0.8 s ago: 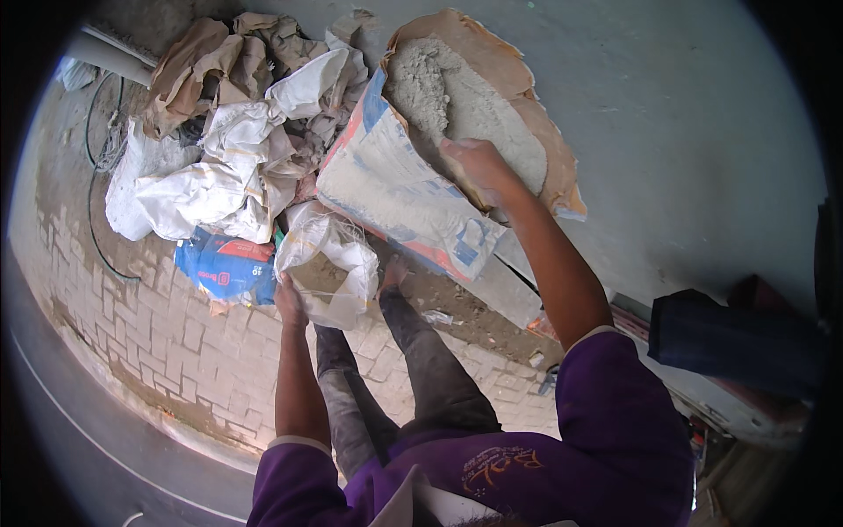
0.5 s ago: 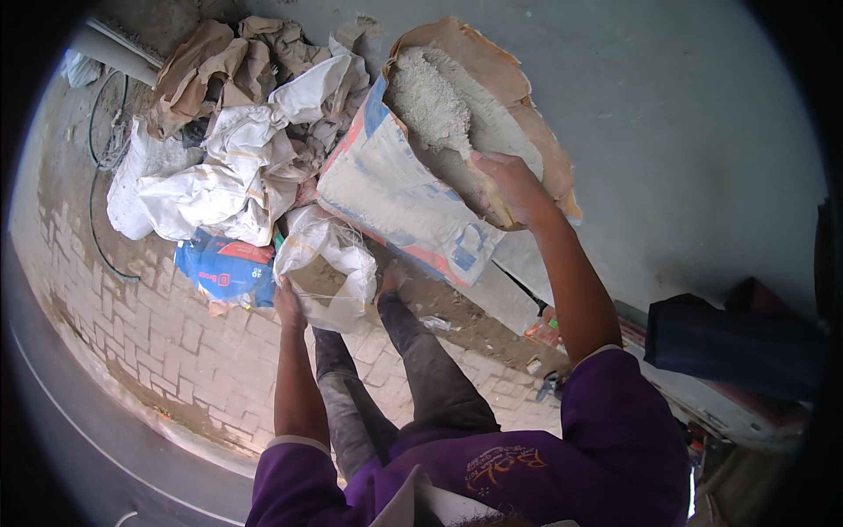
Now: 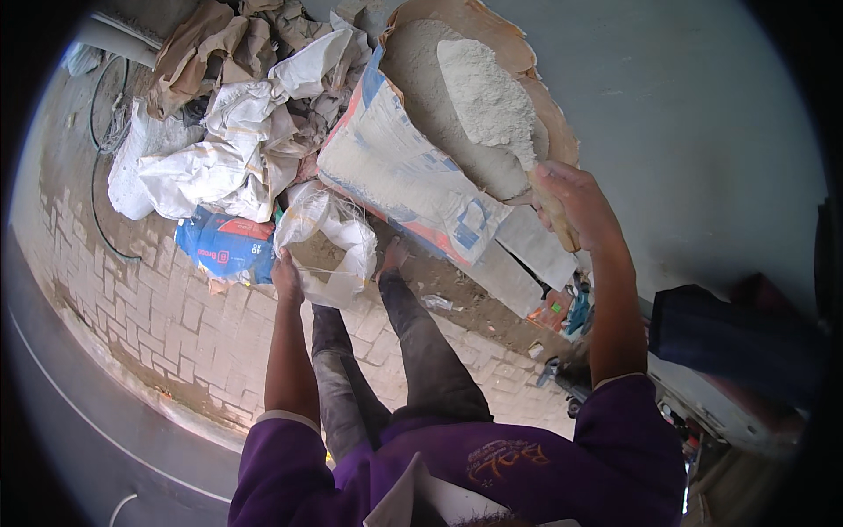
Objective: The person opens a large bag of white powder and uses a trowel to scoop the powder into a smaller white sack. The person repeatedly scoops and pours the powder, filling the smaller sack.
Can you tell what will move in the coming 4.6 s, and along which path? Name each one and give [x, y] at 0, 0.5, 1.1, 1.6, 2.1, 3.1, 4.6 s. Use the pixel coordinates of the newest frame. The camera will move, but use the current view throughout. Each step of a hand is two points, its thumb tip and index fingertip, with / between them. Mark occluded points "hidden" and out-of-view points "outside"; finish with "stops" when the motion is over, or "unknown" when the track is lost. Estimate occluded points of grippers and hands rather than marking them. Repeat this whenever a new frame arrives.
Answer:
metal trowel with wooden handle: [507, 125] [411, 234] [370, 225] [411, 273] [542, 122] [516, 137] [464, 125]
left hand: [283, 247]/[292, 250] [283, 246]/[293, 250] [300, 250]/[309, 249] [294, 252]/[301, 254] stops
right hand: [538, 169]/[527, 178] [461, 263]/[460, 266] [388, 244]/[395, 239] [463, 314]/[466, 296] [574, 171]/[578, 166] [503, 161]/[526, 179] [498, 142]/[494, 157]

